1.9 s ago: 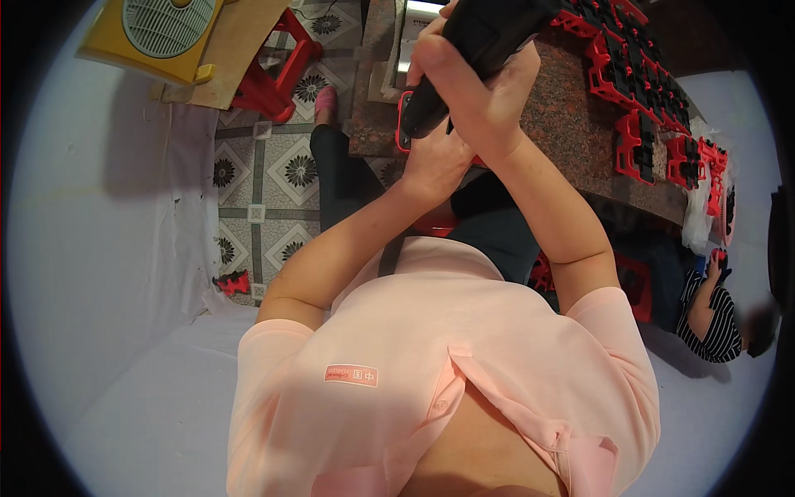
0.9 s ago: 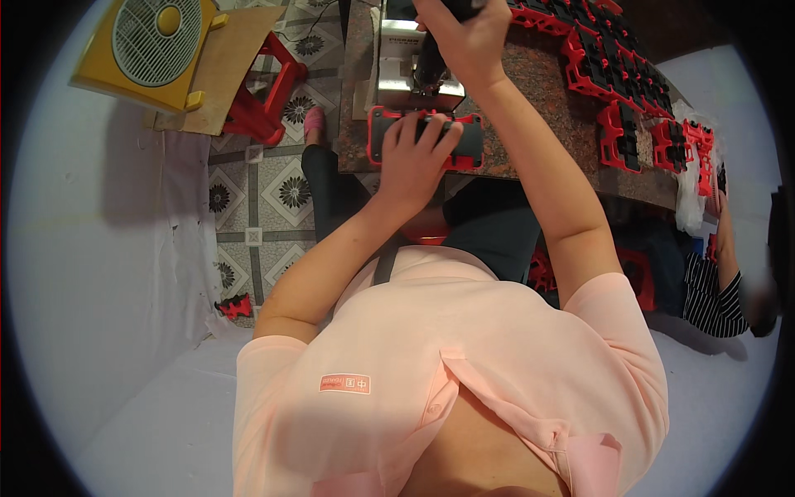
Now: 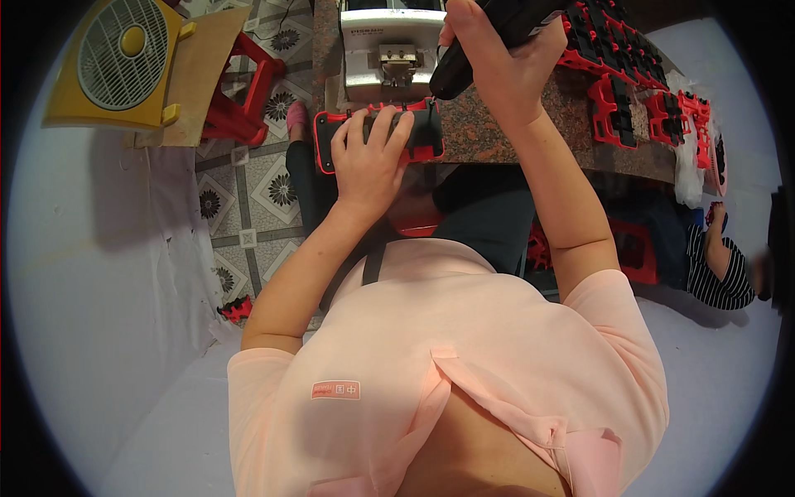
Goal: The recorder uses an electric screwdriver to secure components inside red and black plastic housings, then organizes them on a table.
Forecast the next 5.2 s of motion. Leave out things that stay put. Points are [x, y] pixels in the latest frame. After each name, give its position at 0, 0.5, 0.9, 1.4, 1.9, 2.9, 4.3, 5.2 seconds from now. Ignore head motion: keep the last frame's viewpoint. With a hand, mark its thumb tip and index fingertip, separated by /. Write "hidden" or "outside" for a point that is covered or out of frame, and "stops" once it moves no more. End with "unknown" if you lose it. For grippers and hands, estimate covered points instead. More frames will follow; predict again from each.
black electric screwdriver: [487, 40] [504, 39] [471, 26] [399, 26] [541, 79] [516, 70] [689, 233] [449, 9]
red and black plastic housing: [612, 111] [612, 111] [612, 111] [612, 111] [612, 111] [612, 111] [629, 134] [420, 129]
left hand: [398, 157]/[409, 114] [397, 159]/[409, 118] [395, 153]/[408, 115] [398, 156]/[410, 115] [398, 152]/[408, 108] [396, 152]/[404, 114] [582, 155]/[607, 156] [414, 158]/[437, 122]
right hand: outside/[476, 17] outside [416, 2]/outside outside [619, 119]/[564, 48] [426, 91]/[466, 40] [700, 224]/[699, 215] [378, 7]/outside

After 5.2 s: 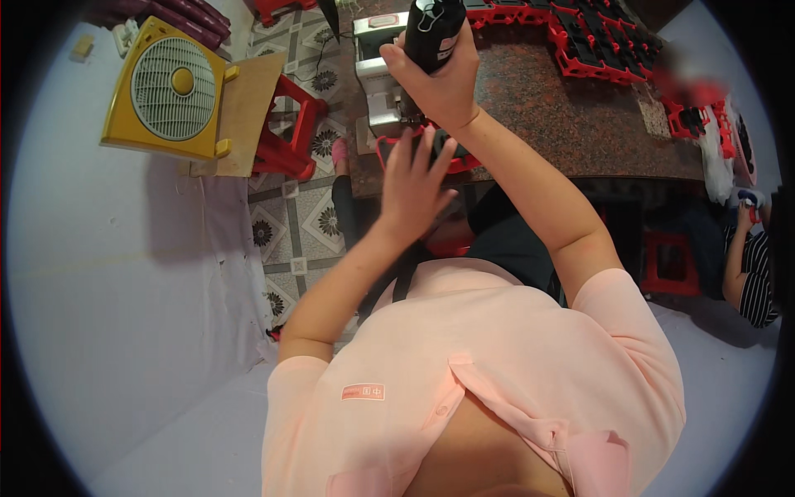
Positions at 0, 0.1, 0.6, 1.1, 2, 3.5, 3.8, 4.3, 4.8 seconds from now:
black electric screwdriver: [431, 43] [423, 46] [405, 66] [420, 41] [415, 39] [401, 54] [404, 50] [396, 53] [415, 39]
red and black plastic housing: [429, 150] [431, 153] [430, 151] [427, 154] [427, 135] [421, 149] [420, 151] [418, 153] [423, 132]
left hand: [436, 179]/[451, 144] [447, 178]/[460, 143] [460, 179]/[461, 138] [468, 180]/[461, 143] [452, 153]/[459, 120] [457, 166]/[460, 130] [458, 169]/[462, 130] [458, 166]/[465, 130] [460, 147]/[469, 117]
right hand: [374, 53]/[412, 25] [364, 58]/[403, 24] [366, 26]/[389, 10] outside [364, 46]/[397, 12] [364, 24]/[388, 20] [368, 25]/[393, 20] [355, 42]/[376, 23] [393, 17]/[414, 2]

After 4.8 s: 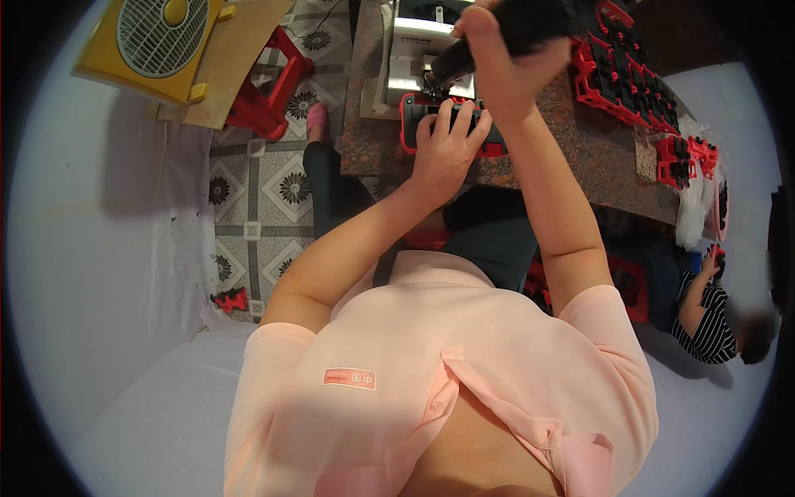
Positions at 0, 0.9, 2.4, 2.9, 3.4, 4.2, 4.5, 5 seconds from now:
black electric screwdriver: [503, 35] [464, 69] [517, 61] [515, 60] [487, 48] [564, 112] [554, 108] [517, 42]
red and black plastic housing: [453, 125] [441, 139] [394, 142] [396, 143] [396, 142] [403, 137] [403, 137] [395, 138]
left hand: [466, 144]/[485, 118] [457, 160]/[475, 131] [411, 165]/[421, 122] [411, 165]/[425, 124] [412, 165]/[424, 122] [420, 159]/[433, 116] [418, 158]/[434, 116] [414, 160]/[425, 120]
right hand: [492, 3]/outside [442, 17]/[448, 34] outside/[529, 5] [473, 44]/[505, 20] outside/[493, 0] [560, 69]/[559, 52] [491, 95]/[525, 70] [454, 79]/[512, 20]

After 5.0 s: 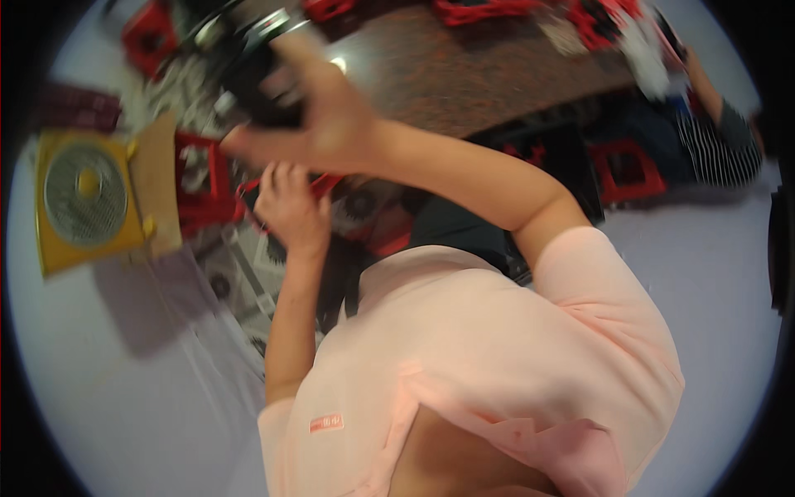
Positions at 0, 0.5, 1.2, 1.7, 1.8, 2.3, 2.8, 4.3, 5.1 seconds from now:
black electric screwdriver: [255, 72] [263, 83] [237, 134] [596, 129] [635, 144] [560, 121] [408, 82] [419, 75] [410, 99]
red and black plastic housing: [292, 189] [282, 183] [280, 196] [377, 172] [459, 169] hidden hidden hidden hidden
red and black plastic housing: [594, 22] [594, 22] [594, 22] [594, 22] [594, 22] [594, 22] [594, 22] [586, 34] [513, 69]
left hand: [324, 192]/[301, 158] [324, 180]/[303, 145] [326, 174]/[303, 154] [380, 179]/[389, 126] [458, 190]/[490, 153] [561, 194]/[558, 170] [418, 81]/[431, 88] [421, 79]/[438, 87] [438, 109]/[442, 114]
right hand: [231, 159]/[236, 59] [234, 146]/[239, 64] [227, 194]/[222, 118] [610, 55]/[616, 52] [654, 87]/[660, 84] [561, 124]/[569, 104] [597, 23]/[616, 20] [580, 43]/[599, 35] [518, 102]/[533, 60]

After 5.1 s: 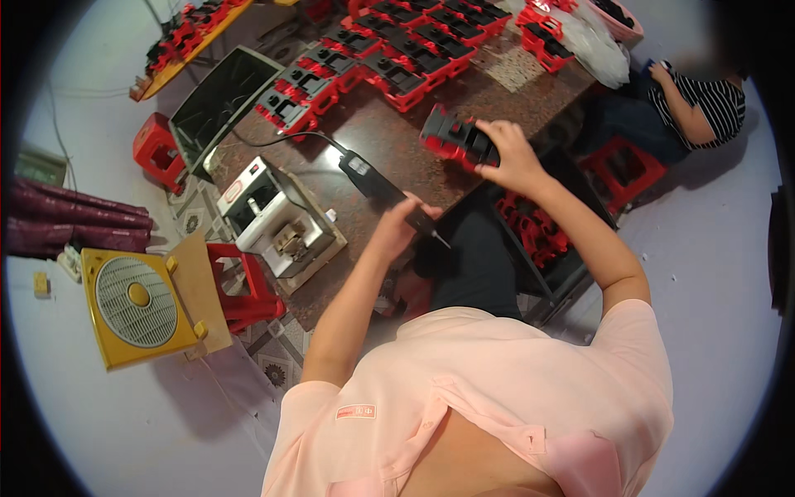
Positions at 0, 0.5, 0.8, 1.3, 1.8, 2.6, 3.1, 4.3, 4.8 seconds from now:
black electric screwdriver: [388, 196] [335, 222] [329, 224] [337, 221] [330, 226] [343, 234] [345, 227] [347, 218] [461, 179]
red and black plastic housing: [462, 140] [345, 143] stops
red and black plastic housing: [547, 46] [547, 46] [543, 38] [490, 108] [401, 131] stops
red and black plastic housing: [540, 22] [540, 22] [540, 22] [540, 22] [540, 22] [539, 30] [532, 45] [532, 45] hidden
left hand: [412, 198]/[418, 201] [380, 233]/[381, 233] [371, 244]/[373, 241] [374, 236]/[378, 238] [367, 243]/[371, 243] [368, 242]/[373, 249] [370, 237]/[373, 243] [385, 231]/[384, 232] [411, 233]/[396, 213]
right hand: [481, 166]/[480, 122] [354, 161]/[378, 109] [527, 47]/[551, 24] [510, 137]/[508, 100] [469, 94]/[484, 61] [544, 44]/[550, 40] [537, 97]/[542, 90] [457, 111]/[454, 99] [438, 185]/[447, 160]

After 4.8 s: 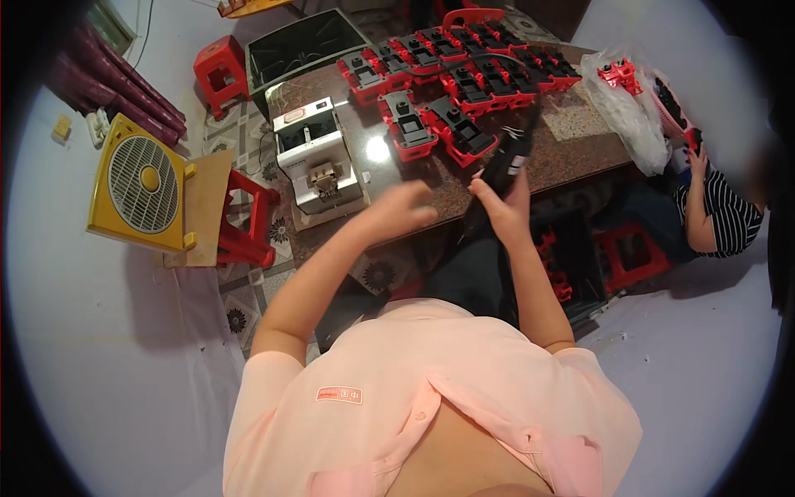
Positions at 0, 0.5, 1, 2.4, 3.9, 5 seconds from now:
black electric screwdriver: [497, 180] [533, 210] [484, 194] [432, 169] [419, 202] [421, 202]
red and black plastic housing: [407, 123] [403, 135] [354, 217] [338, 209] [348, 214] [350, 212]
left hand: [433, 215]/[427, 194] [415, 161]/[417, 151] [322, 245]/[336, 230] [356, 230]/[361, 196] [368, 229]/[358, 193] [374, 224]/[364, 193]
right hand: [476, 178]/[491, 161] [512, 198]/[530, 187] [456, 180]/[474, 164] [414, 148]/[425, 138] [404, 166]/[391, 184] [412, 165]/[397, 183]

